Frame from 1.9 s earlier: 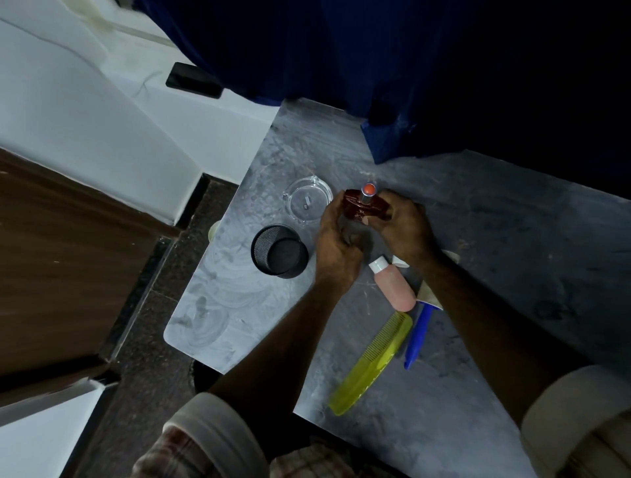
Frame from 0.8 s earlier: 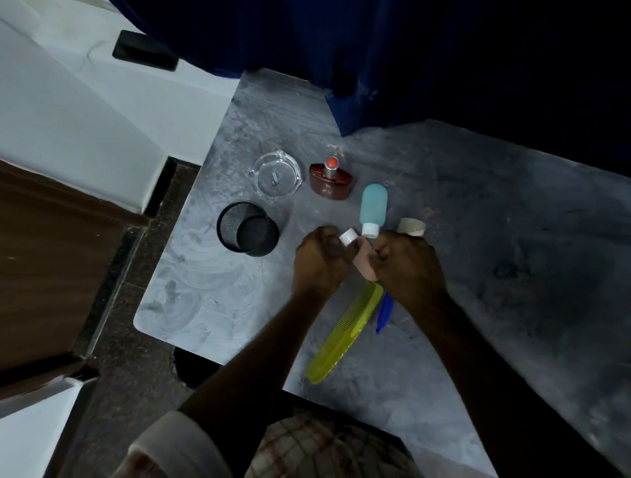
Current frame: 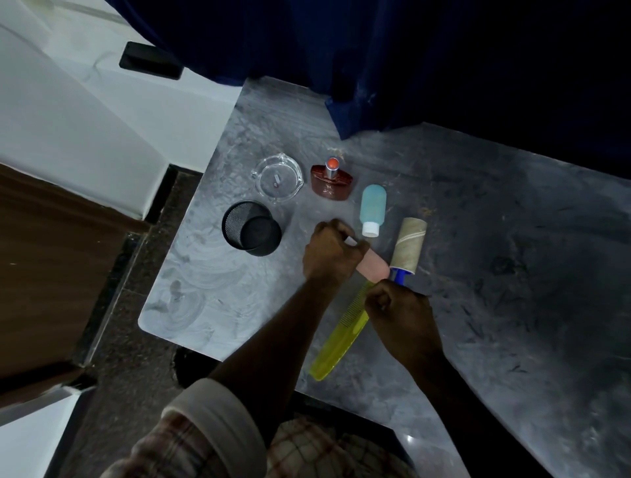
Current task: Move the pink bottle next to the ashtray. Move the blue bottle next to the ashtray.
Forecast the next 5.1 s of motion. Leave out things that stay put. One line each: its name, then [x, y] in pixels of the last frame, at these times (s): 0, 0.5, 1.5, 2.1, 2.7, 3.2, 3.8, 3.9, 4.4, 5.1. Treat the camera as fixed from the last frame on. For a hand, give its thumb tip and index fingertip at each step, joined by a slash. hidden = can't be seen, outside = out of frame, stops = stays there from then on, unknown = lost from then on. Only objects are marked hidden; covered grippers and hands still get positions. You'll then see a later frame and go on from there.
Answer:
pink bottle with white cap: [370, 263] [362, 264] [321, 211] [320, 215] stops
light blue bottle with white cap: [373, 209] [373, 209] [373, 209] [373, 209] [373, 209] [370, 209] [383, 203] [388, 195] [322, 260] [295, 259]
left hand: [367, 240]/[351, 234] [349, 257]/[342, 248] [342, 247]/[306, 212] [340, 251]/[306, 213] [334, 259]/[302, 228] [386, 246]/[369, 218] [397, 245]/[375, 209] [399, 248]/[378, 207] [333, 267]/[313, 246] [314, 260]/[296, 241]
right hand: [370, 296]/[370, 303] [372, 278]/[358, 295] [322, 219]/[321, 195] [319, 224]/[321, 204] [345, 224]/[340, 203] [372, 200]/[383, 172] [382, 186]/[385, 170] [388, 181]/[391, 165] [327, 254]/[323, 239] [302, 257]/[297, 245]

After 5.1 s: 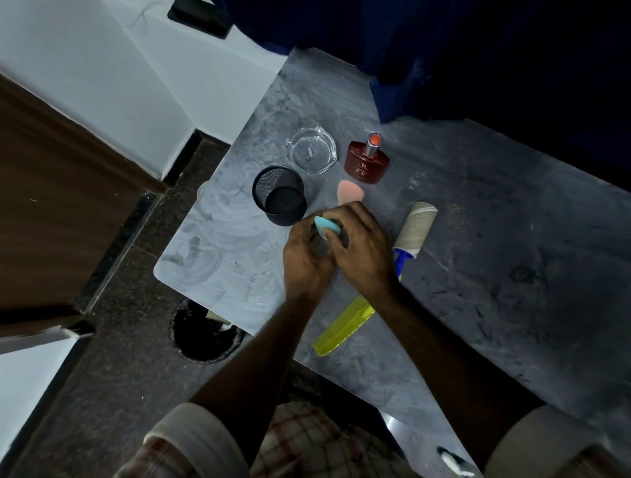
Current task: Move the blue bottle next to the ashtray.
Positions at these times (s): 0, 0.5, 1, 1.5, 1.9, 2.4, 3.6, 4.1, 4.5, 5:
lint roller with blue handle: [402, 254] [392, 247] [369, 230] [367, 237] [366, 236] [365, 236] [360, 231] [362, 235] [374, 239] [404, 238]
left hand: [339, 237]/[323, 216] [337, 240]/[320, 218] [341, 241]/[321, 214] [346, 237]/[324, 211] [347, 237]/[317, 212] [347, 235]/[326, 209] [343, 272]/[307, 235] [347, 276]/[331, 246] [335, 278]/[332, 254] [332, 188]/[357, 161]
right hand: [329, 231]/[326, 218] [328, 233]/[329, 220] [342, 244]/[342, 226] [351, 249]/[352, 234] [350, 250]/[351, 233] [351, 246]/[353, 232] [360, 245]/[363, 240] [353, 248]/[361, 259] [357, 255]/[362, 263] [386, 248]/[386, 265]

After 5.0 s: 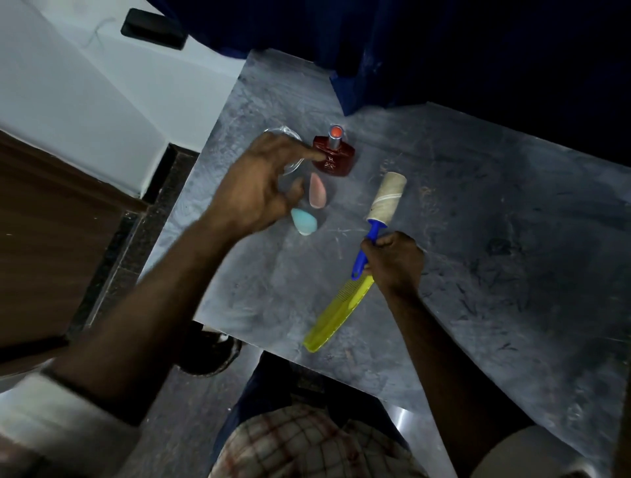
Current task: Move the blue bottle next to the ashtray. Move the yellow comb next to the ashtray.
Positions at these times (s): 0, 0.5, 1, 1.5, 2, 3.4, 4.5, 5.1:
lint roller with blue handle: [377, 225] [379, 225] [381, 224] [382, 225] [390, 222] [408, 229] [399, 230] [388, 233]
yellow comb: [341, 307] [341, 307] [341, 307] [341, 307] [346, 294] [369, 213] [362, 210] [359, 210]
left hand: [298, 183]/[318, 154] [319, 194]/[332, 179] [324, 190]/[329, 178] [327, 192]/[334, 169] [349, 310]/[343, 294] [365, 233]/[362, 213] [358, 238]/[355, 208] [358, 237]/[353, 208]
right hand: [363, 237]/[365, 253] [368, 235]/[377, 249] [368, 235]/[378, 248] [369, 236]/[378, 247] [380, 233]/[390, 242] [396, 244]/[404, 252] [388, 245]/[396, 253] [377, 246]/[385, 256]

